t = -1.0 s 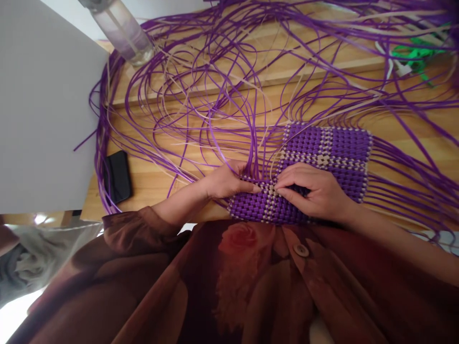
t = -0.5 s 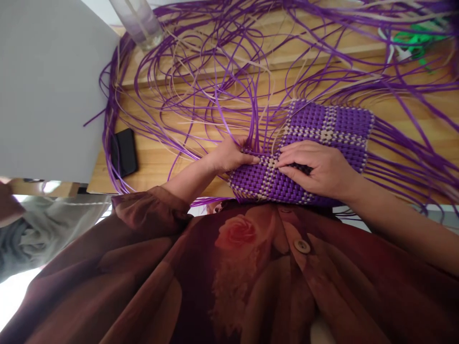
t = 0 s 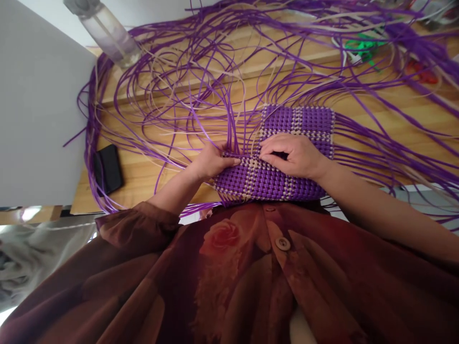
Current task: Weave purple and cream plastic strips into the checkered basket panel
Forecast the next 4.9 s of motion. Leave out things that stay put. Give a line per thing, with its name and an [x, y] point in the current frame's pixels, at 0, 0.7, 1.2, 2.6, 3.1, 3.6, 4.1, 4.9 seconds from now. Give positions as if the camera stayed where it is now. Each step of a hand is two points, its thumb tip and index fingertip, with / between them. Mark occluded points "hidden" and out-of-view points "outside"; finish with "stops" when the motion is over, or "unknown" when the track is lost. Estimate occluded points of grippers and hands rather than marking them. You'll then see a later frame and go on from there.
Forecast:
purple and cream checkered woven panel: [283, 159] [281, 157] [278, 144] [271, 141] stops
long purple plastic strip: hidden hidden hidden [233, 117] [238, 124] [248, 142] [253, 144] [242, 148]
right hand: [264, 158]/[261, 160] [260, 156]/[257, 158] [254, 157]/[249, 155] [245, 142]/[231, 134] [245, 136]/[236, 123] [253, 153]/[251, 154] [251, 146]/[250, 148] [243, 170]/[233, 145]

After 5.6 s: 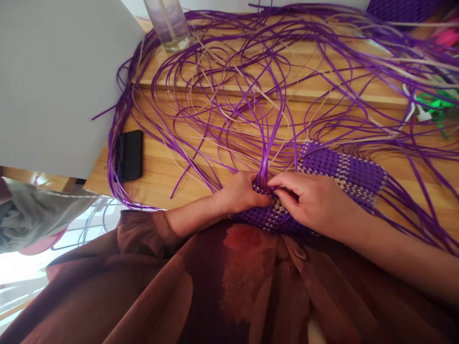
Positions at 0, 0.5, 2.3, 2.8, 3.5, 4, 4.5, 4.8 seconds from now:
long purple plastic strip: [271, 179] [304, 174] hidden hidden [285, 196] [289, 198] [289, 232] [302, 194]
left hand: [274, 202]/[273, 192] [276, 202]/[269, 194] [283, 193]/[277, 194] [284, 198]/[271, 192] [280, 199]/[276, 194] [282, 195]/[274, 194] [280, 198]/[271, 193] [281, 195]/[274, 194]
right hand: [282, 188]/[271, 186] [292, 181]/[298, 187] unknown

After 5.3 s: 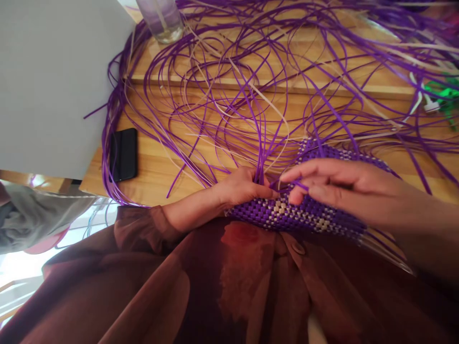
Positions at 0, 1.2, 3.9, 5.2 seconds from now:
long purple plastic strip: [300, 186] [304, 155] hidden hidden
left hand: [280, 196]/[267, 192] [278, 198]/[268, 194] [277, 194]/[273, 180] [278, 195]/[265, 194]
right hand: [301, 189]/[281, 183] [281, 186]/[283, 189] [260, 177]/[263, 182] unknown

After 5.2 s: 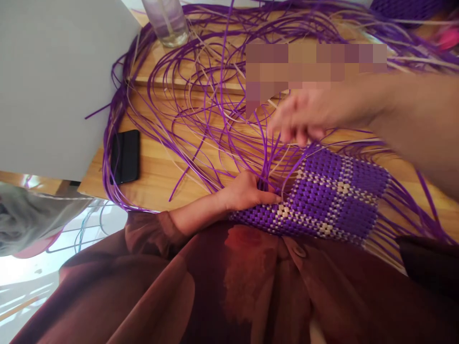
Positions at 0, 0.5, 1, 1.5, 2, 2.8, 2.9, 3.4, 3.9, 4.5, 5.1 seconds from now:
long purple plastic strip: hidden hidden hidden [295, 193] [289, 164] [280, 138] [278, 133] [280, 149] [285, 180] [282, 193] [269, 134]
left hand: [283, 200]/[270, 199] [282, 200]/[273, 195] [284, 201]/[272, 197] [280, 197]/[276, 187] [277, 193]/[274, 184] [274, 192]/[269, 189] [273, 184]/[266, 176] [280, 196]/[267, 194] [278, 200]/[262, 198] [274, 207]/[257, 209] [269, 198]/[251, 200]

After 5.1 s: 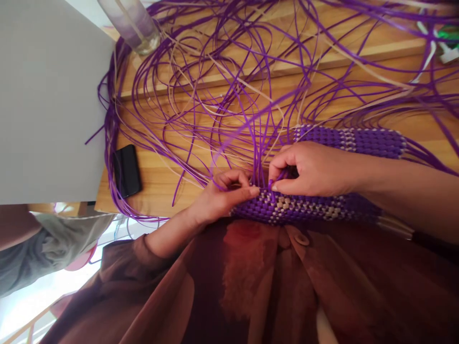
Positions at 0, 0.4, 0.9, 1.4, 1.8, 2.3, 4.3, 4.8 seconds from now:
long purple plastic strip: [251, 121] [261, 127] [261, 107] [261, 105] [260, 106] [263, 124] [281, 166] [283, 143]
left hand: [262, 189]/[244, 193] [276, 178]/[274, 178] [275, 189]/[272, 183] [270, 189]/[270, 188] [269, 192]/[267, 192] [270, 192]/[265, 197] [276, 192]/[267, 191] [275, 192]/[267, 192]
right hand: [276, 186]/[275, 189] [274, 186]/[280, 188] [276, 185]/[279, 188] [285, 197]/[286, 195] [275, 200]/[274, 202] [272, 205]/[278, 204] unknown

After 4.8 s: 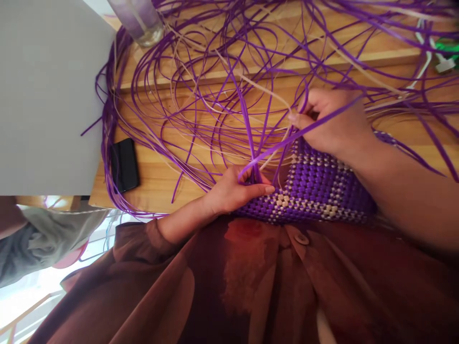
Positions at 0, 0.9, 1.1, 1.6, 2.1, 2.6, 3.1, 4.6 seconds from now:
long purple plastic strip: [287, 141] [276, 128] [272, 111] [286, 171] [290, 185] [290, 175] [262, 151] [277, 158]
left hand: [277, 189]/[269, 189] [273, 198]/[272, 189] [270, 199]/[272, 188] [269, 197]/[264, 185] [264, 192]/[263, 185] [268, 192]/[264, 182] [267, 196]/[263, 185] [270, 194]/[267, 188]
right hand: [285, 121]/[293, 126] [292, 116]/[288, 129] [289, 153]/[293, 157] [276, 184]/[265, 181] [268, 184]/[272, 187] [273, 184]/[270, 185] [266, 174]/[268, 177] [292, 189]/[286, 192]

